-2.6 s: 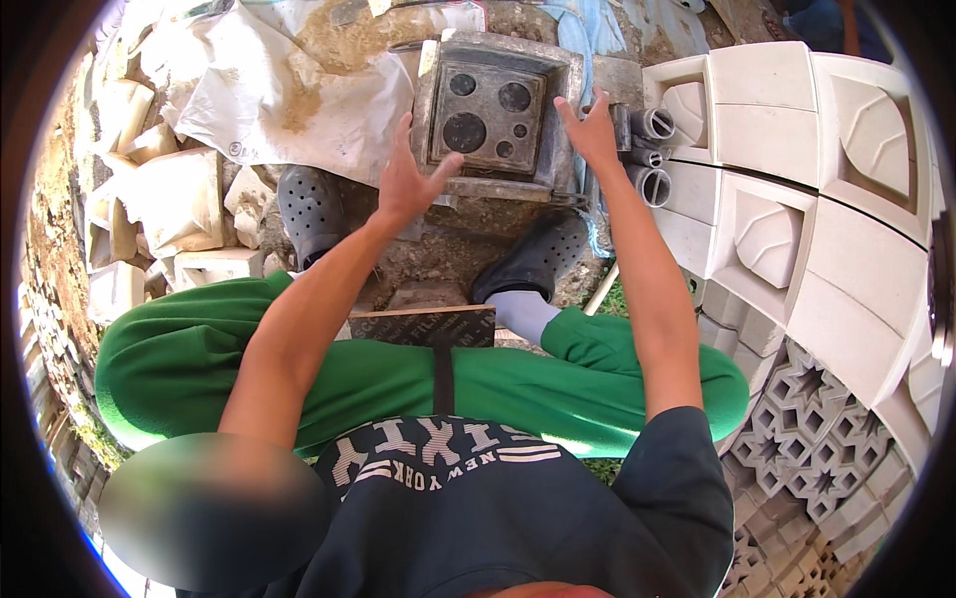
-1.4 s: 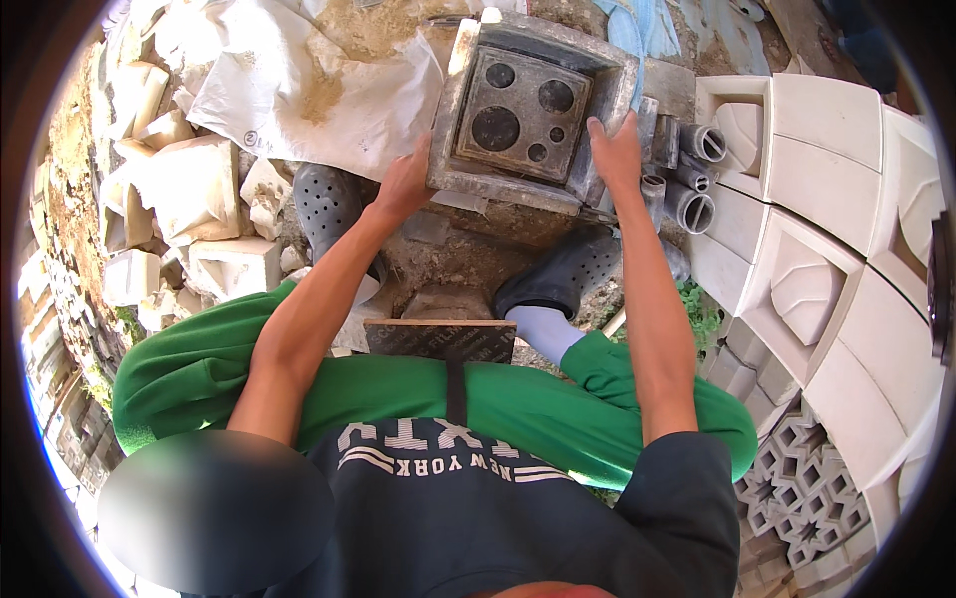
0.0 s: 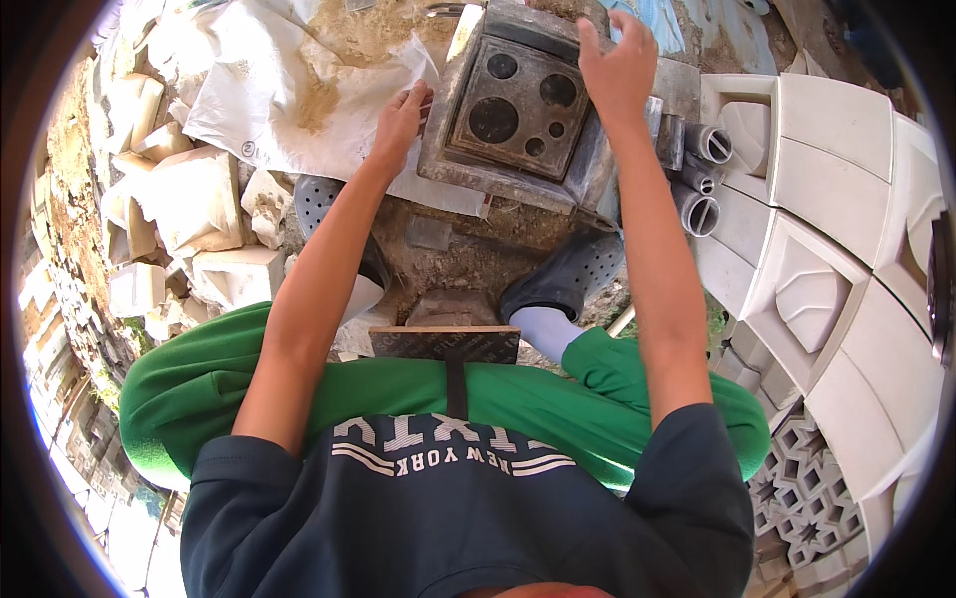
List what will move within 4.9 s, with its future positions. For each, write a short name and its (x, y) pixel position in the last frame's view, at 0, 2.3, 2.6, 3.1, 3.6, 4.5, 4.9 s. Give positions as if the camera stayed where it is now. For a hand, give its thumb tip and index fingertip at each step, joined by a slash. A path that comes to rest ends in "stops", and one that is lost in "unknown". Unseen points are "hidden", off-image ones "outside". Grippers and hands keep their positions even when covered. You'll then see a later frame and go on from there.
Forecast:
square metal block mold: (523, 108) (522, 102) (529, 97) (528, 96) (527, 93) (527, 89) (534, 90)
left hand: (420, 80)/(434, 92) (435, 65)/(441, 67) (449, 64)/(445, 68) (462, 72)/(444, 76) (464, 95)/(435, 77) (463, 89)/(439, 90) (458, 95)/(438, 95)
right hand: (566, 28)/(592, 19) (589, 105)/(628, 89) (519, 123)/(526, 91) (513, 103)/(539, 66) (603, 87)/(642, 71) (588, 104)/(623, 83) (589, 109)/(620, 88)

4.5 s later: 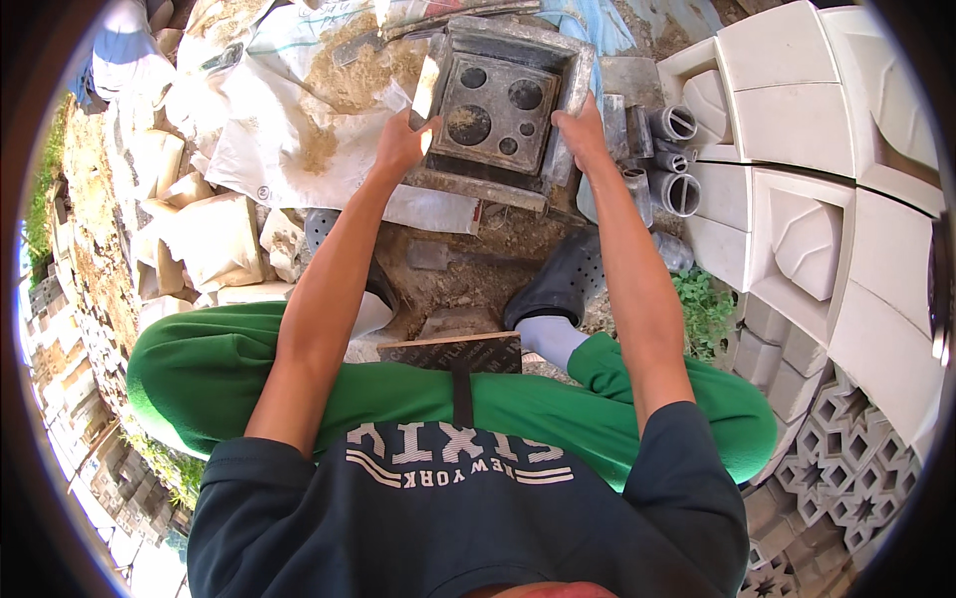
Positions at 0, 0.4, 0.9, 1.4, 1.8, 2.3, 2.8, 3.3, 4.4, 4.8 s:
left hand: (443, 121)/(424, 126) (440, 127)/(424, 130) (437, 128)/(429, 126) (445, 130)/(430, 118) (452, 121)/(425, 115) (405, 50)/(396, 42) (418, 45)/(443, 28) (453, 54)/(475, 43) (468, 42)/(469, 49) (457, 37)/(461, 40)
right hand: (556, 116)/(588, 92) (558, 120)/(587, 97) (561, 123)/(579, 94) (563, 122)/(583, 95) (563, 115)/(601, 106) (544, 85)/(575, 83) (436, 210)/(461, 175) (476, 209)/(466, 190) (478, 208)/(468, 191) (470, 196)/(465, 191)

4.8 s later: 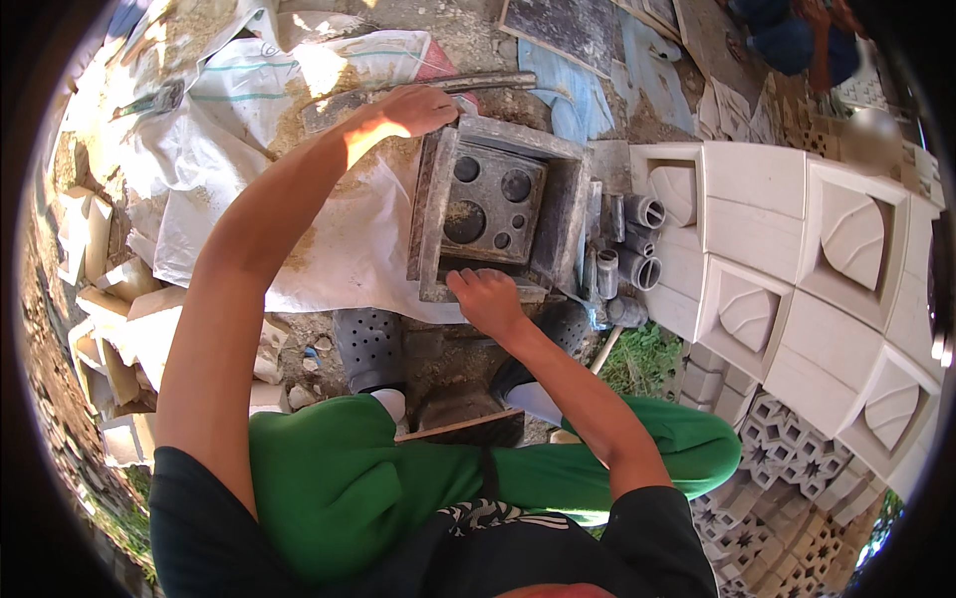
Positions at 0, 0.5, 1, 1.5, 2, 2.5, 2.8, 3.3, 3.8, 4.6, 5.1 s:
left hand: (450, 115)/(447, 114) (432, 113)/(445, 111) (426, 107)/(429, 103) (427, 96)/(422, 102) (432, 98)/(425, 104) (415, 109)/(438, 84) (407, 107)/(418, 81) (422, 139)/(369, 116) (445, 165)/(399, 131) (506, 283)/(551, 261) (516, 279)/(551, 253)
right hand: (463, 289)/(459, 285) (461, 292)/(454, 276) (465, 290)/(459, 275) (479, 286)/(474, 267) (521, 298)/(563, 280) (526, 295)/(544, 282) (523, 289)/(547, 282) (523, 287)/(539, 273) (515, 288)/(528, 269) (509, 286)/(523, 277) (520, 285)/(533, 279)

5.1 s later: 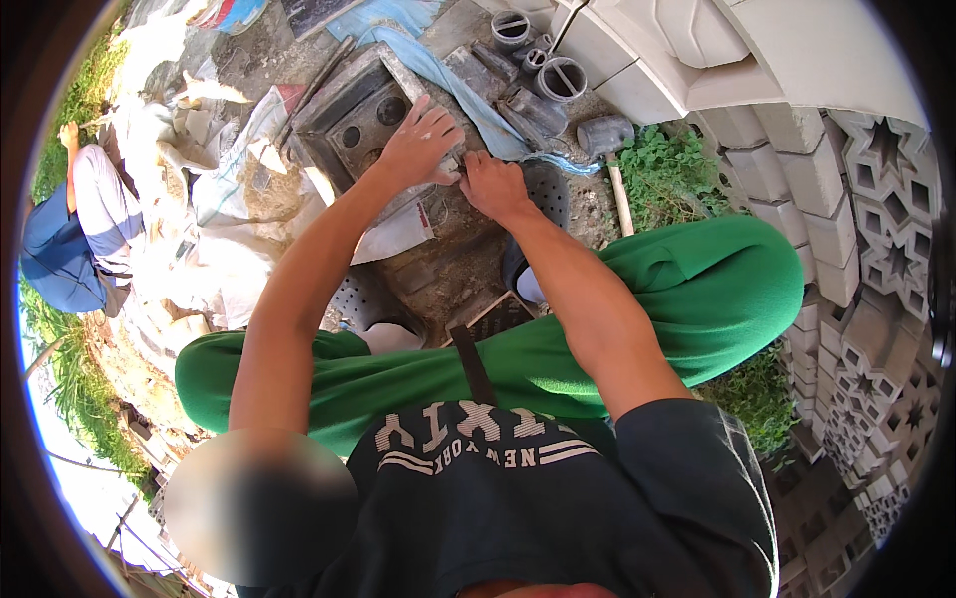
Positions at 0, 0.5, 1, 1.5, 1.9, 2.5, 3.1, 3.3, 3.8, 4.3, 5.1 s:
left hand: (449, 178)/(456, 136) (454, 192)/(462, 132) (362, 164)/(323, 150) (353, 179)/(338, 187) (331, 207)/(311, 200) (327, 193)/(306, 185) (339, 164)/(328, 162) (335, 166)/(325, 162) (330, 153)/(315, 152) (339, 154)/(324, 154) (336, 147)/(320, 146)
right hand: (465, 180)/(474, 167) (467, 175)/(474, 160) (473, 163)/(493, 129) (496, 158)/(495, 121) (488, 172)/(494, 128) (486, 122)/(499, 115) (355, 106)/(358, 84) (357, 102)/(354, 87) (342, 108)/(350, 88) (313, 114)/(322, 113) (320, 105)/(325, 109)

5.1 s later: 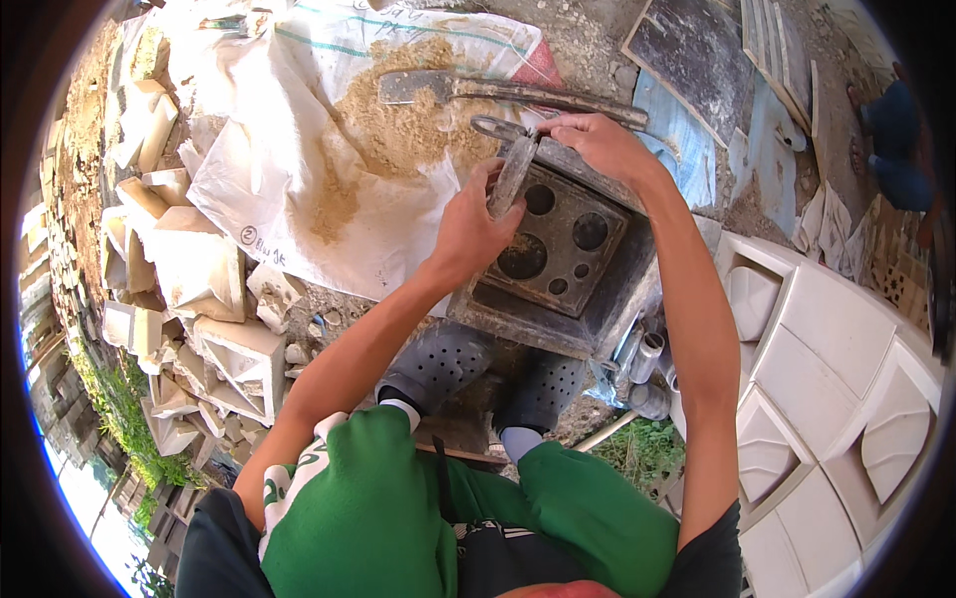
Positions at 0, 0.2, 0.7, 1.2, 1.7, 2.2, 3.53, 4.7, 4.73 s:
square metal block mold: (554, 242) (556, 242) (562, 249) (556, 246) (551, 243) (559, 250) (556, 244) (538, 229) (541, 230)
left hand: (525, 203)/(505, 165) (522, 192)/(497, 161) (511, 179)/(492, 149) (505, 173)/(496, 172) (504, 169)/(492, 161) (525, 193)/(514, 141) (553, 167)/(560, 139) (540, 151)/(545, 122) (540, 152)/(545, 123)
right hand: (559, 134)/(548, 131) (633, 151)/(630, 132) (576, 351)/(628, 305) (627, 247)/(643, 217) (624, 243)/(642, 213) (614, 282)/(633, 259) (557, 355)/(588, 334) (607, 318)/(595, 312) (608, 316)/(594, 310)

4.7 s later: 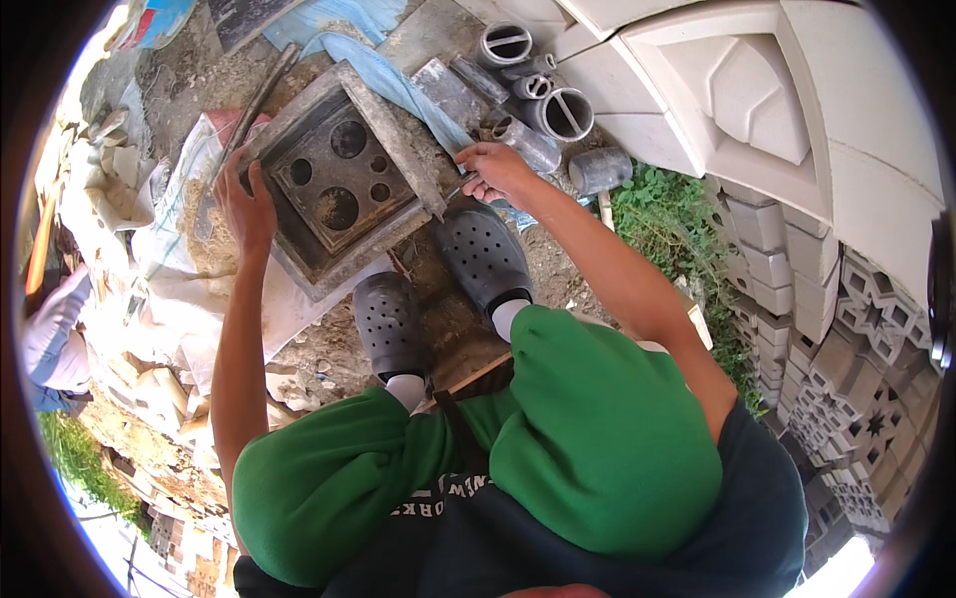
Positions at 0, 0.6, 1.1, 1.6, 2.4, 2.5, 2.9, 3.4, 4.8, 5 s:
left hand: (259, 163)/(245, 148) (253, 163)/(236, 150) (251, 162)/(234, 150) (253, 164)/(235, 152) (258, 161)/(241, 148) (258, 161)/(241, 147) (263, 157)/(245, 144) (209, 191)/(201, 179) (254, 184)/(249, 173) (250, 177)/(257, 174)
right hand: (461, 157)/(457, 165) (458, 175)/(462, 180) (463, 193)/(455, 179) (462, 214)/(455, 178) (462, 213)/(457, 183) (468, 205)/(466, 186) (474, 204)/(477, 190) (482, 168)/(470, 146) (280, 158)/(294, 120) (280, 159)/(294, 121)

